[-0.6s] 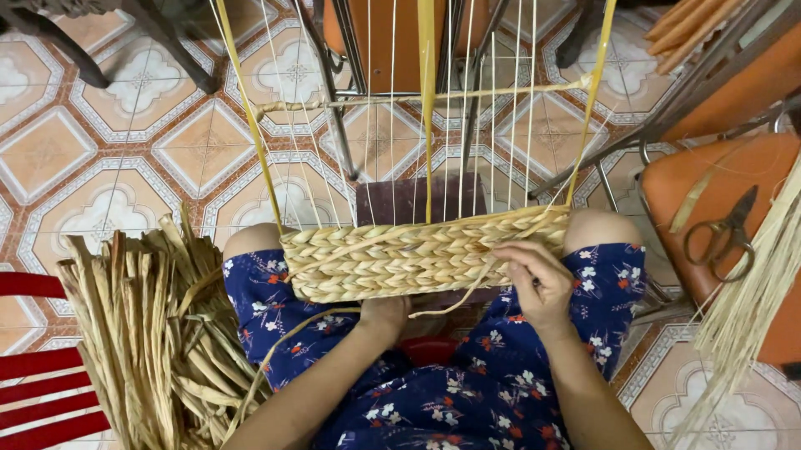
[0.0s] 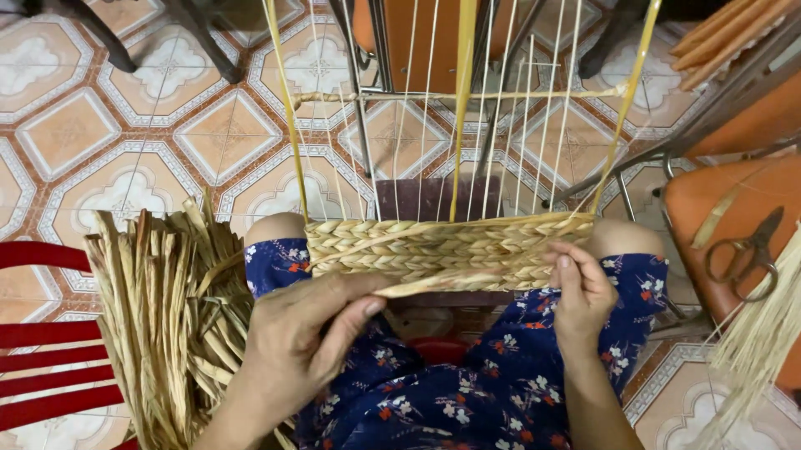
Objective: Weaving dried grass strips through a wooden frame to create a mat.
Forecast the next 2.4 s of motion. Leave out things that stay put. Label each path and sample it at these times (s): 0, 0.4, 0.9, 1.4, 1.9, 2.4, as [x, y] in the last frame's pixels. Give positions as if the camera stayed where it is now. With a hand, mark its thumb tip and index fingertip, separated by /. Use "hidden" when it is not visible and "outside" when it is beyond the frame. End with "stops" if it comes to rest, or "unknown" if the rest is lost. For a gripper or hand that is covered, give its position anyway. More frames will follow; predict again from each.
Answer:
dried grass weaving strip: [451, 280] [499, 271] [513, 278] [525, 272] [515, 276] [511, 272]
left hand: [390, 309]/[399, 291] [479, 271]/[476, 258] [184, 216]/[188, 210] [199, 271]/[153, 281] [181, 265]/[173, 273] [177, 261]/[172, 263]
right hand: [563, 257]/[557, 241] [561, 243]/[558, 243] [573, 238]/[572, 235] [590, 239]/[579, 237] [580, 234]/[571, 231] [574, 238]/[567, 236]

